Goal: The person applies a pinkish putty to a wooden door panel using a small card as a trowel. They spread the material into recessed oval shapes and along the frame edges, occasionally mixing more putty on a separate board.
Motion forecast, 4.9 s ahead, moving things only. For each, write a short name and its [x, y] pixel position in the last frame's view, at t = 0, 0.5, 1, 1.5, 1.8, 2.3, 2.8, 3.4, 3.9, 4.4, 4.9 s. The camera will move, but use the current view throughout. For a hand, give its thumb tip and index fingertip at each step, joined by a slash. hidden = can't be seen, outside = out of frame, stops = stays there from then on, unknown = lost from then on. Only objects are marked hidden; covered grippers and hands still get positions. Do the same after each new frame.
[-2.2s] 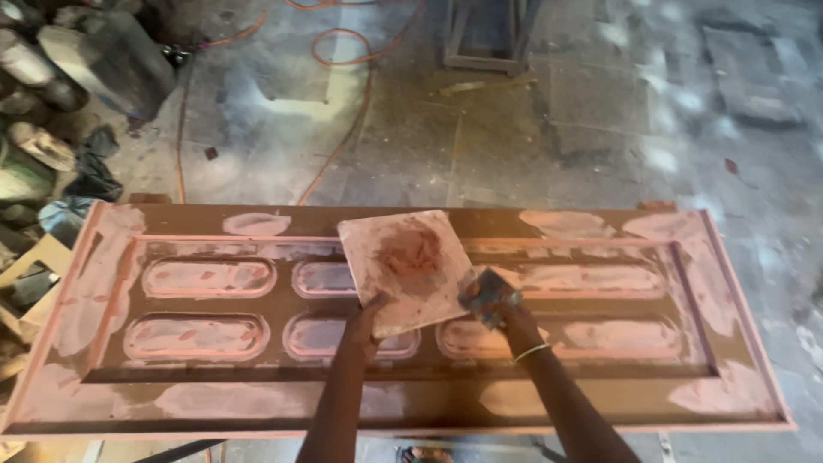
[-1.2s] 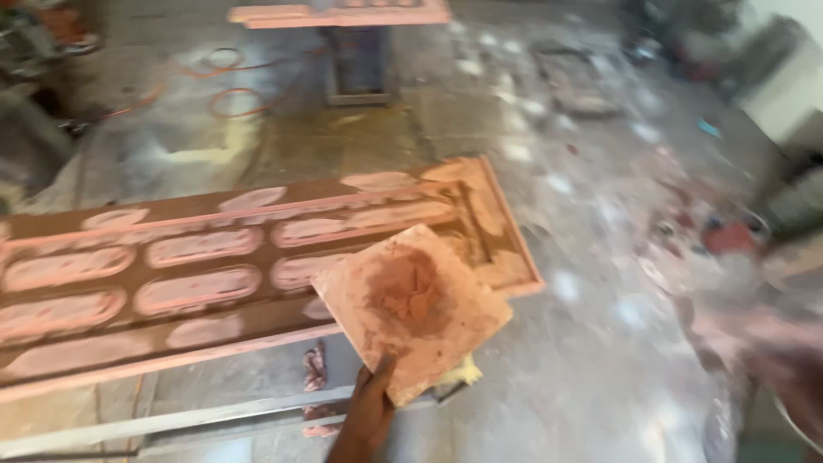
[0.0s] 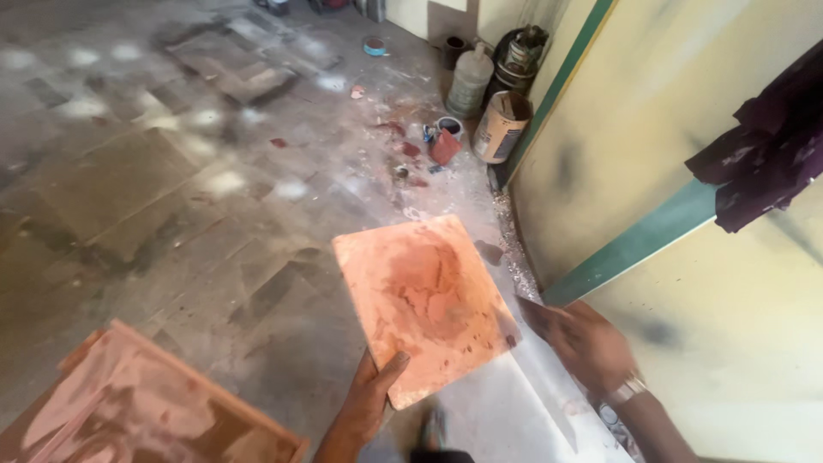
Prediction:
square putty mixing board: [426, 306] [449, 206] [447, 151] [395, 105] [398, 76] [416, 91] [429, 188] [427, 204] stops
flat metal putty scraper: [543, 319] [471, 246] [473, 152] [420, 81] [397, 50] [411, 94] [445, 186] [443, 200] [442, 211] [433, 228] [419, 222]
small tin of amber liquid: [401, 171] [401, 171] [401, 171] [401, 171] [401, 171] [401, 171] [401, 171] [401, 171] [419, 181] [420, 186] [408, 175]
left hand: [402, 355]/[403, 331] [442, 227]/[437, 217] [435, 168]/[433, 160] [376, 101]/[375, 101] [377, 71]/[379, 72] [398, 81]/[402, 86] [417, 178]/[417, 184] [400, 192]/[390, 177] [411, 188]/[421, 177] [413, 190]/[427, 185] [409, 183]/[407, 165]
right hand: [554, 331]/[547, 318] [489, 235]/[486, 238] [476, 149]/[476, 155] [421, 80]/[419, 87] [400, 52]/[397, 50] [414, 104]/[412, 94] [445, 185]/[449, 188] [444, 199]/[445, 202] [443, 211]/[444, 216] [436, 227]/[435, 229] [422, 223]/[423, 225]

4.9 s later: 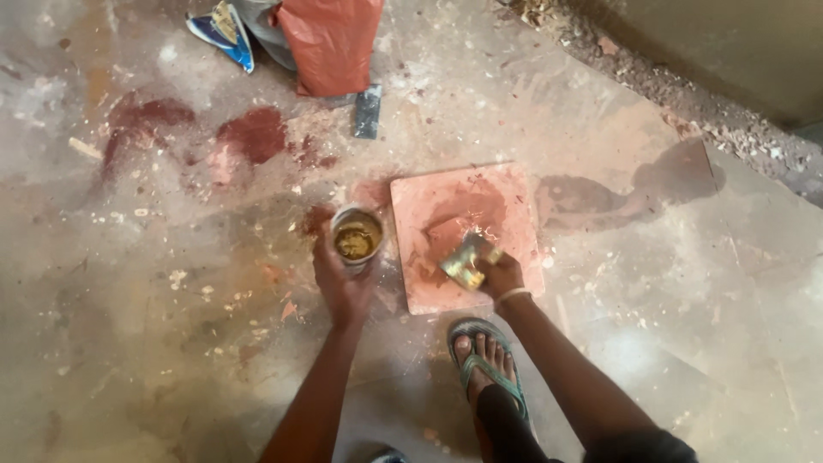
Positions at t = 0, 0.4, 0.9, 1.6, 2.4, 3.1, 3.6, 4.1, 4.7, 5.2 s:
flat metal putty scraper: [468, 261] [437, 231] [445, 234] [427, 236] [455, 228] [464, 237] [452, 229] [458, 224] [462, 232] [465, 277]
small tin of amber liquid: [356, 237] [322, 255] stops
left hand: [381, 250]/[326, 223] [354, 271]/[298, 265] [418, 307]/[403, 278] [412, 312]/[401, 284] [423, 298]/[398, 278] [438, 297]/[413, 277] [437, 293]/[411, 269] [428, 286]/[403, 265] [407, 291]/[394, 268] [395, 275]/[394, 251]
right hand: [479, 262]/[480, 255] [453, 238]/[447, 228] [461, 242]/[452, 234] [434, 252]/[420, 254] [454, 223]/[466, 227] [478, 235]/[474, 228] [464, 236]/[462, 231] [456, 219]/[468, 221] [469, 224]/[450, 221] [490, 285]/[478, 281]

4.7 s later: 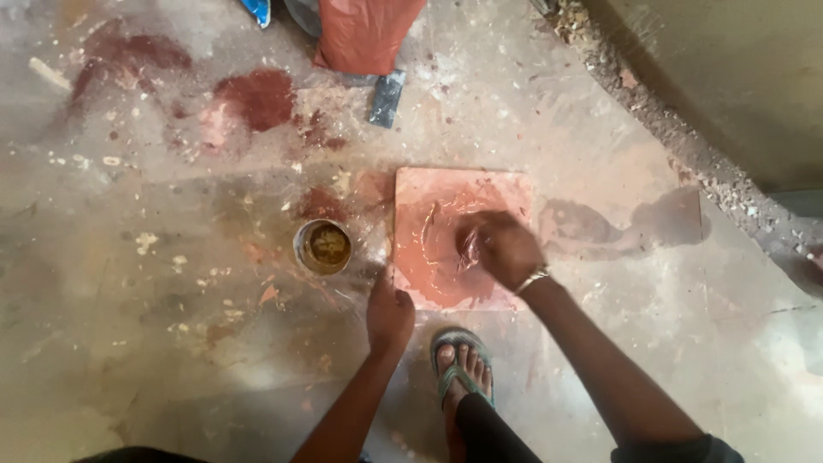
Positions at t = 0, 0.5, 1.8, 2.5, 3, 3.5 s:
flat metal putty scraper: [469, 242] [459, 283] [471, 228] [433, 244] [474, 185] [468, 224]
left hand: [398, 290]/[387, 264] [390, 273]/[393, 248] [407, 273]/[408, 251] [396, 279]/[395, 257] [394, 279]/[394, 259] [391, 274]/[388, 255]
right hand: [478, 235]/[459, 229] [483, 296]/[471, 290] [481, 218]/[479, 216] [458, 243]/[460, 238] [468, 180]/[476, 185] [480, 233]/[466, 232]

